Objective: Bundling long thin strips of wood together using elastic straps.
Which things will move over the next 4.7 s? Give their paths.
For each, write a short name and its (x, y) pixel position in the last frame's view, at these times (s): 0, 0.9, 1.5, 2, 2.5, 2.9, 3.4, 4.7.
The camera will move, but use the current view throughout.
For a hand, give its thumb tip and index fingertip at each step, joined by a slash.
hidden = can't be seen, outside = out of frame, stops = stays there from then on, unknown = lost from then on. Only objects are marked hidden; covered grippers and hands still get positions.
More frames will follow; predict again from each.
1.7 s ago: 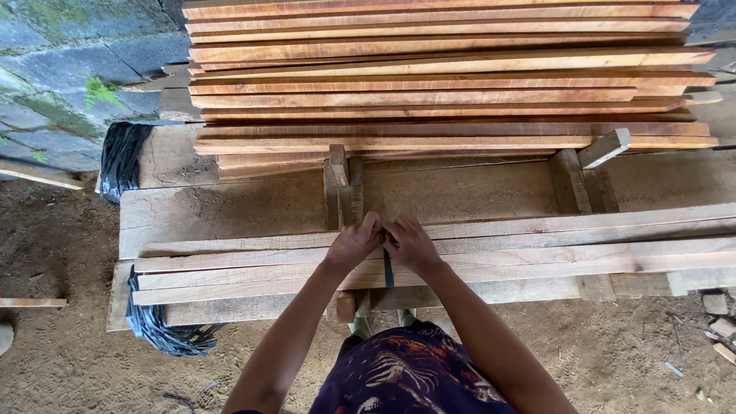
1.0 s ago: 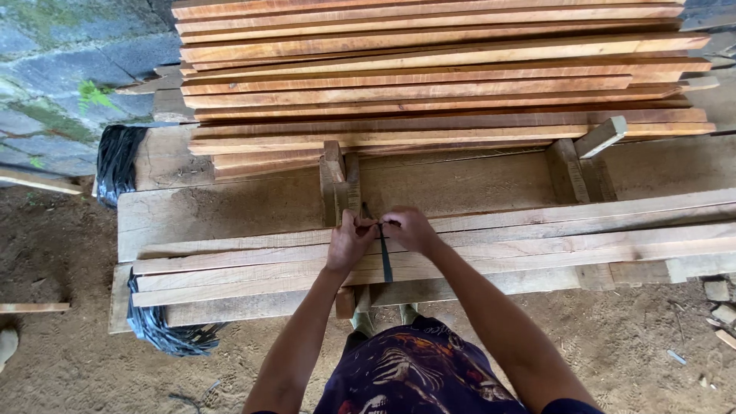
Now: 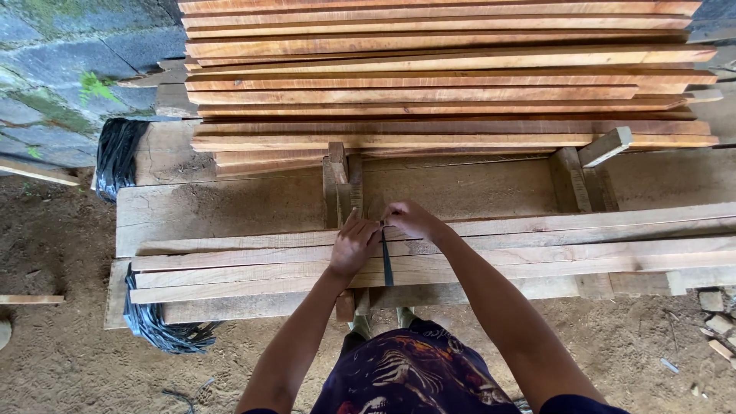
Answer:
bundle of pale wood strips: (471, 248) (471, 248) (471, 248) (471, 248) (471, 248) (466, 249) (461, 258) (456, 258)
left hand: (380, 229)/(379, 228) (379, 230)/(376, 229) (379, 229)/(379, 229) (374, 229)/(374, 237) (356, 222)/(360, 217) (334, 233)/(330, 223) (311, 246)/(301, 230) (266, 303)/(260, 268)
right hand: (388, 225)/(384, 226) (380, 210)/(385, 212) (380, 194)/(374, 201) (363, 192)/(376, 207) (379, 202)/(388, 215) (382, 225)/(392, 231) (388, 224)/(397, 230) (322, 268)/(338, 248)

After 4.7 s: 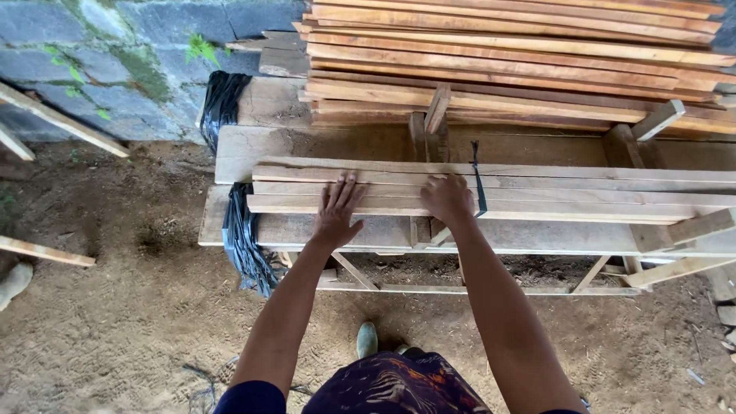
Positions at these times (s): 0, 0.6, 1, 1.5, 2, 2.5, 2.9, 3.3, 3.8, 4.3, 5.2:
black elastic strap: hidden hidden hidden hidden (224, 195) (303, 196) (399, 200) (507, 211) (578, 194) (601, 153) (611, 135)
left hand: (362, 223)/(365, 186) (248, 224)/(240, 221) (242, 222)/(242, 221) (241, 203)/(239, 204) (217, 191)/(224, 195) (277, 186)/(286, 198) (416, 199)/(419, 219) (472, 197)/(482, 209) (559, 183)/(563, 189) (571, 135)/(573, 143) (547, 129)/(546, 135)
right hand: (420, 190)/(429, 181) (421, 185)/(427, 176) (422, 181)/(430, 176) (420, 184)/(429, 180) (422, 185)/(430, 180) (426, 185)/(426, 181) (425, 230)/(422, 212) (588, 236)/(580, 231) (658, 225)/(675, 195) (610, 167)/(606, 157) (654, 173)/(644, 148)

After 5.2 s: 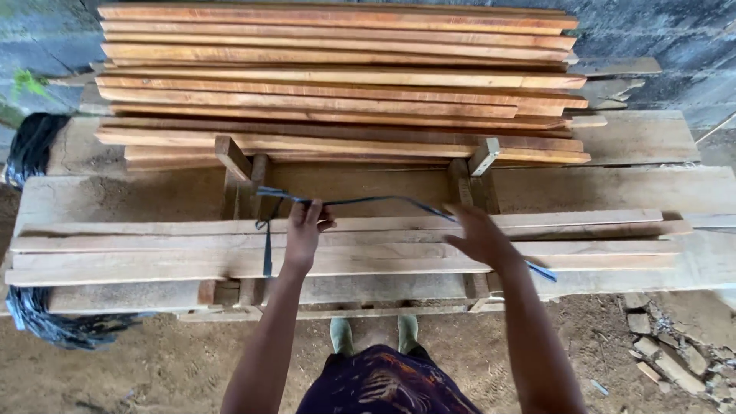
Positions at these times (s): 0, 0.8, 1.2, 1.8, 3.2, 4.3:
black elastic strap: (397, 199) (425, 247) (460, 220) (473, 225) (463, 227) (470, 263)
left hand: (316, 199)/(320, 204) (365, 201)/(368, 203) (351, 201)/(352, 208) (411, 305)/(410, 304) (430, 295)/(445, 286) (437, 287)/(444, 280)
right hand: (447, 239)/(444, 208) (403, 232)/(400, 229) (433, 207)/(432, 205) (431, 209)/(428, 208) (440, 211)/(438, 214) (478, 236)/(471, 235)

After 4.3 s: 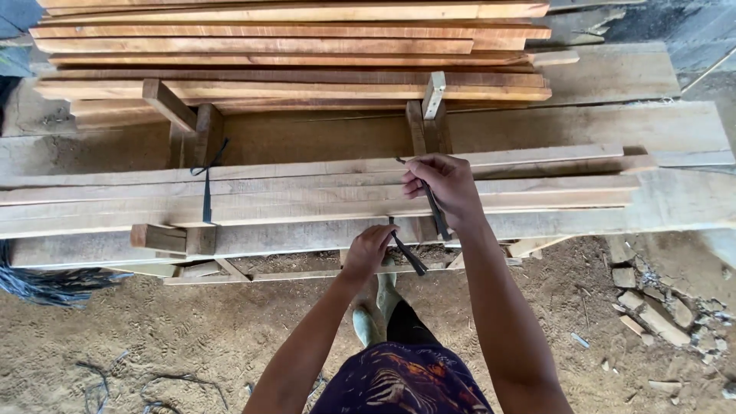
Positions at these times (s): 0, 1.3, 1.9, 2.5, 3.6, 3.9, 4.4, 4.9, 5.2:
black elastic strap: (416, 201) (388, 167) (386, 163) (387, 165) (388, 166) (388, 167) (385, 166) stops
left hand: (391, 233)/(397, 225) (380, 143)/(383, 141) (389, 143)/(384, 146) (387, 150)/(384, 147) (383, 139)/(383, 146) (382, 139)/(389, 147) (388, 135)/(388, 140) (381, 135)/(376, 137) (385, 133)/(382, 148)
right hand: (412, 164)/(407, 165) (390, 132)/(389, 130) (389, 144)/(384, 137) (398, 138)/(392, 138) (400, 155)/(388, 142) (402, 154)/(398, 153) (382, 125)/(388, 134) (393, 158)/(382, 150) (388, 146)/(386, 139)

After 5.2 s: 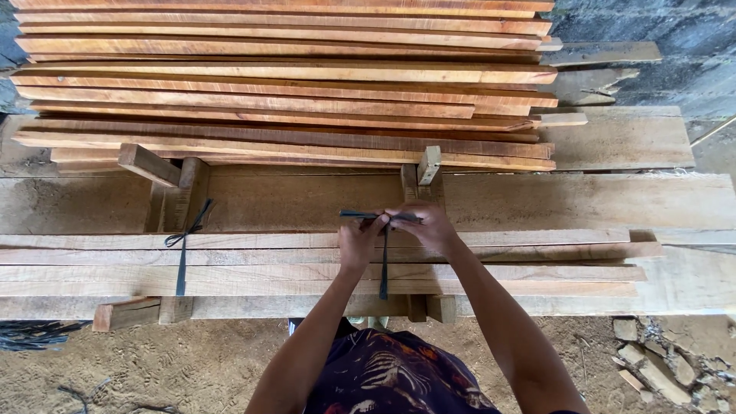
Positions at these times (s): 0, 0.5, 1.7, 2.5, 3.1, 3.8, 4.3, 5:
left hand: (389, 212)/(386, 226) (392, 212)/(391, 213) (380, 227)/(368, 244) (381, 208)/(385, 222) (372, 206)/(383, 215) (373, 228)/(382, 246) (379, 233)/(387, 248) (374, 218)/(381, 234)
right hand: (392, 224)/(390, 216) (395, 213)/(399, 218) (405, 208)/(410, 210) (397, 196)/(394, 205) (399, 192)/(398, 200) (381, 184)/(387, 196) (367, 196)/(372, 205) (389, 172)/(392, 186)

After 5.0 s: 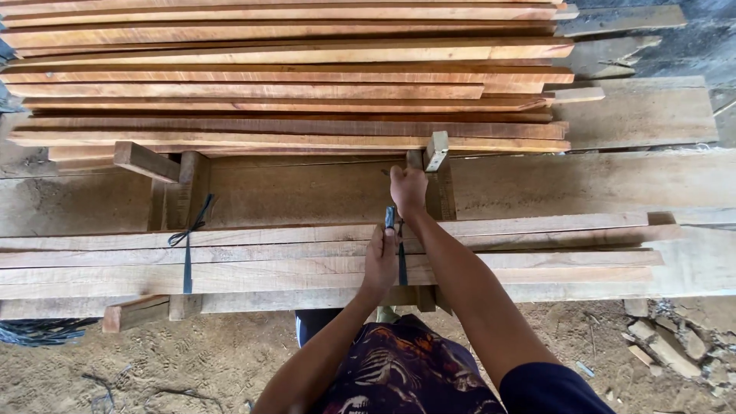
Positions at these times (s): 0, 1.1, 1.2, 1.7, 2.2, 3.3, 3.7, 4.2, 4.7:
left hand: (385, 225)/(394, 241) (376, 207)/(385, 223) (380, 217)/(390, 234) (386, 240)/(395, 251) (374, 216)/(383, 231) (386, 240)/(395, 251) (396, 217)/(395, 234) (392, 202)/(389, 204) (384, 183)/(395, 203)
right hand: (398, 171)/(403, 186) (384, 175)/(387, 190) (390, 170)/(391, 187) (374, 184)/(380, 199) (375, 178)/(381, 194) (374, 187)/(379, 202) (418, 164)/(415, 184) (417, 236)/(414, 227) (414, 241)/(400, 219)

